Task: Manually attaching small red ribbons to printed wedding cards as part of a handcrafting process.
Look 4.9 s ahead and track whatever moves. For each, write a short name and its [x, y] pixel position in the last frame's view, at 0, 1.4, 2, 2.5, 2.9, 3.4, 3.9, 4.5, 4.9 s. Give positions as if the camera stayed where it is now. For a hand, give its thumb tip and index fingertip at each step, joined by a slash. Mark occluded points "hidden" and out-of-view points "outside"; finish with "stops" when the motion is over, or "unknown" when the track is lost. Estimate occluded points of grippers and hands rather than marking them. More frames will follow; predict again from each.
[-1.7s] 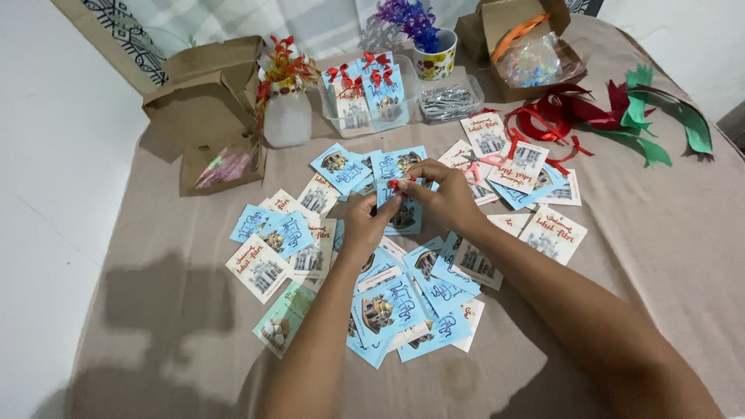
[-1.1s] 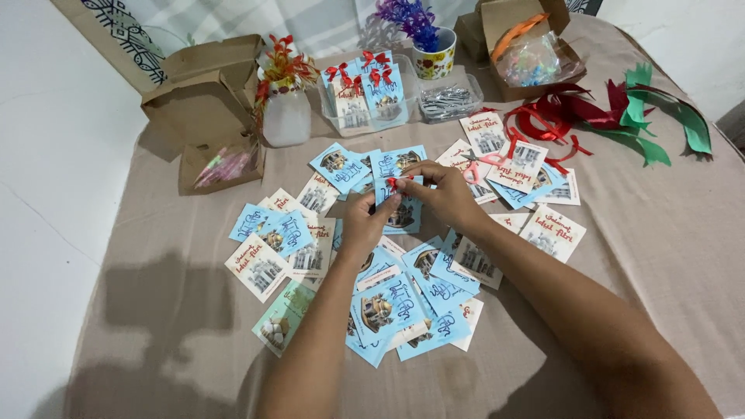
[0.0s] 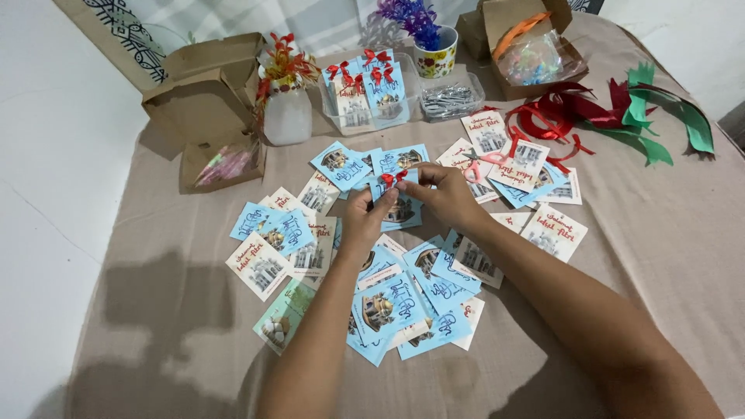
blue printed card with red bow: [397, 200] [406, 202] [403, 201] [399, 199] [399, 200] [394, 195] [398, 188] [417, 139] [406, 53]
left hand: [397, 186]/[399, 191] [403, 191]/[400, 217] [400, 191]/[400, 207] [398, 191]/[393, 216] [400, 190]/[386, 220] [393, 192]/[386, 212] [406, 187]/[398, 212] [410, 208]/[408, 200] [409, 210]/[410, 207]
right hand: [399, 187]/[400, 187] [400, 188]/[399, 185] [397, 192]/[398, 185] [393, 191]/[394, 182] [401, 175]/[400, 173] [396, 179]/[396, 181] [403, 169]/[405, 172] [443, 128]/[440, 132] [442, 51]/[436, 61]

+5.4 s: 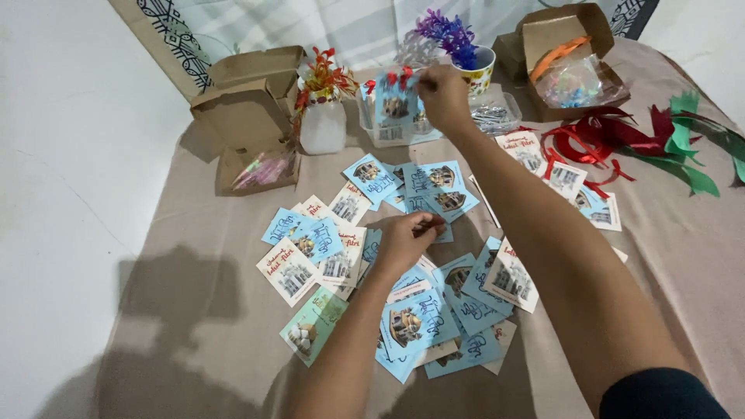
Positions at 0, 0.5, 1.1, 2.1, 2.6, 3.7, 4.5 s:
blue printed card with red bow: [396, 98] [387, 114] [388, 114] [395, 116] stops
thin red ribbon: hidden hidden hidden hidden [564, 133] [556, 147] [536, 141]
right hand: [419, 85]/[420, 93] [411, 108]/[409, 98] [410, 109]/[412, 105] [585, 148]/[587, 143] [575, 126]/[577, 123] [557, 156]/[558, 153] [557, 115]/[556, 115]

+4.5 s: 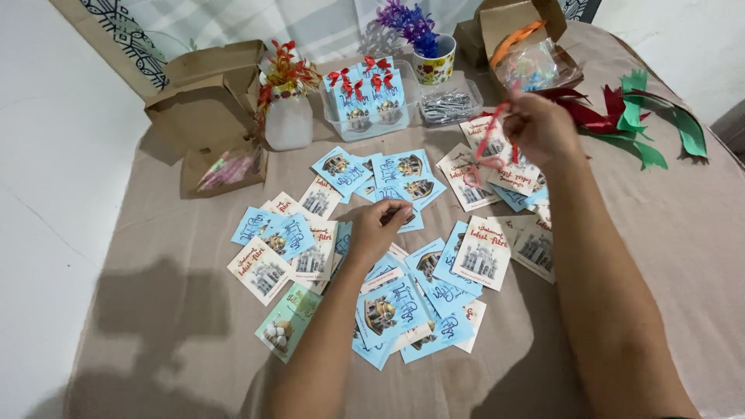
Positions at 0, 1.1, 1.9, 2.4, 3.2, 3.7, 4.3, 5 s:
thin red ribbon: [494, 126] [386, 188] [372, 191] [371, 177] [369, 183] stops
left hand: [409, 212]/[410, 208] [383, 194]/[385, 191] [369, 194]/[368, 189] [361, 188]/[363, 184] [355, 182]/[353, 180] [353, 184]/[353, 178] [370, 187]/[367, 182] [362, 184]/[360, 178]
right hand: [511, 99]/[510, 99] [389, 190]/[386, 173] [397, 186]/[396, 179] [388, 182]/[383, 174] [387, 194]/[382, 187] [385, 186]/[382, 187] [380, 186]/[377, 180] [383, 181]/[376, 177]

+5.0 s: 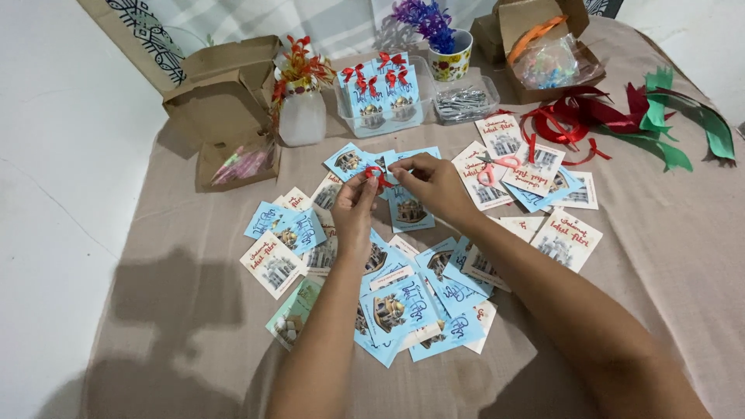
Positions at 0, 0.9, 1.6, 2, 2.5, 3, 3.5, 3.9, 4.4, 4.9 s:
thin red ribbon: [377, 176] [392, 171] [384, 170] [388, 170] [385, 171] [383, 170] [384, 172] [389, 173] [387, 173] [392, 178]
left hand: [375, 179]/[372, 174] [389, 186]/[388, 183] [381, 186]/[385, 183] [388, 183]/[390, 181] [386, 184]/[389, 185] [384, 181]/[387, 183] [385, 182]/[386, 183] [382, 180]/[389, 187] [388, 185]/[389, 187] [393, 189]/[394, 193]
right hand: [396, 177]/[389, 172] [397, 176]/[398, 172] [393, 184]/[390, 172] [392, 181]/[390, 177] [391, 174]/[391, 176] [393, 185]/[390, 181] [393, 184]/[391, 180] [395, 179]/[393, 183] [396, 181]/[395, 187] [397, 165]/[394, 171]

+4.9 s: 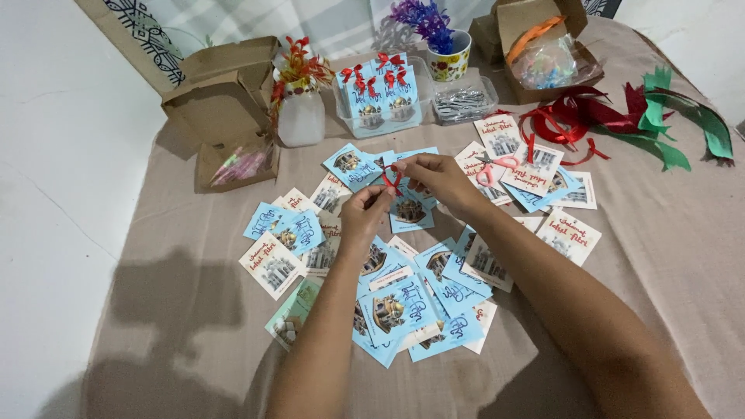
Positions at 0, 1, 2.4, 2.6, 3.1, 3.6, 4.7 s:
right hand: [396, 165]/[393, 171] [395, 181]/[393, 174] [398, 186]/[391, 182] [397, 186]/[391, 181] [401, 178]/[389, 181] [402, 179]/[387, 178] [390, 190]/[389, 181]

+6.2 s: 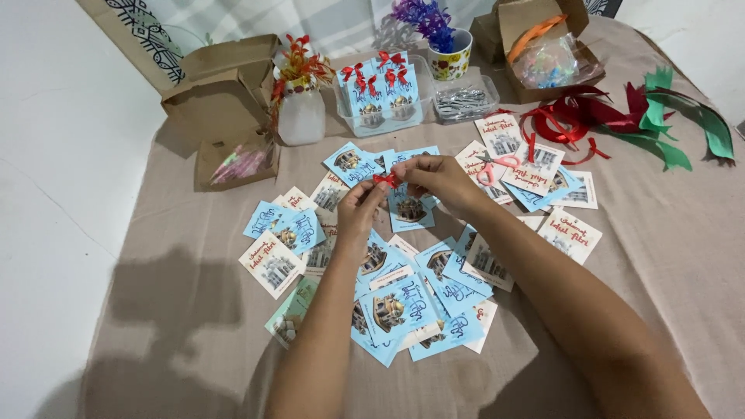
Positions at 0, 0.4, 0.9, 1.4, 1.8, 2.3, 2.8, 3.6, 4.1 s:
right hand: [399, 172]/[396, 174] [395, 178]/[394, 179] [392, 181]/[393, 185] [391, 182]/[395, 187] [404, 168]/[399, 170] [476, 85]/[480, 87] [462, 97]/[463, 101] [466, 65]/[465, 63] [491, 61]/[486, 61]

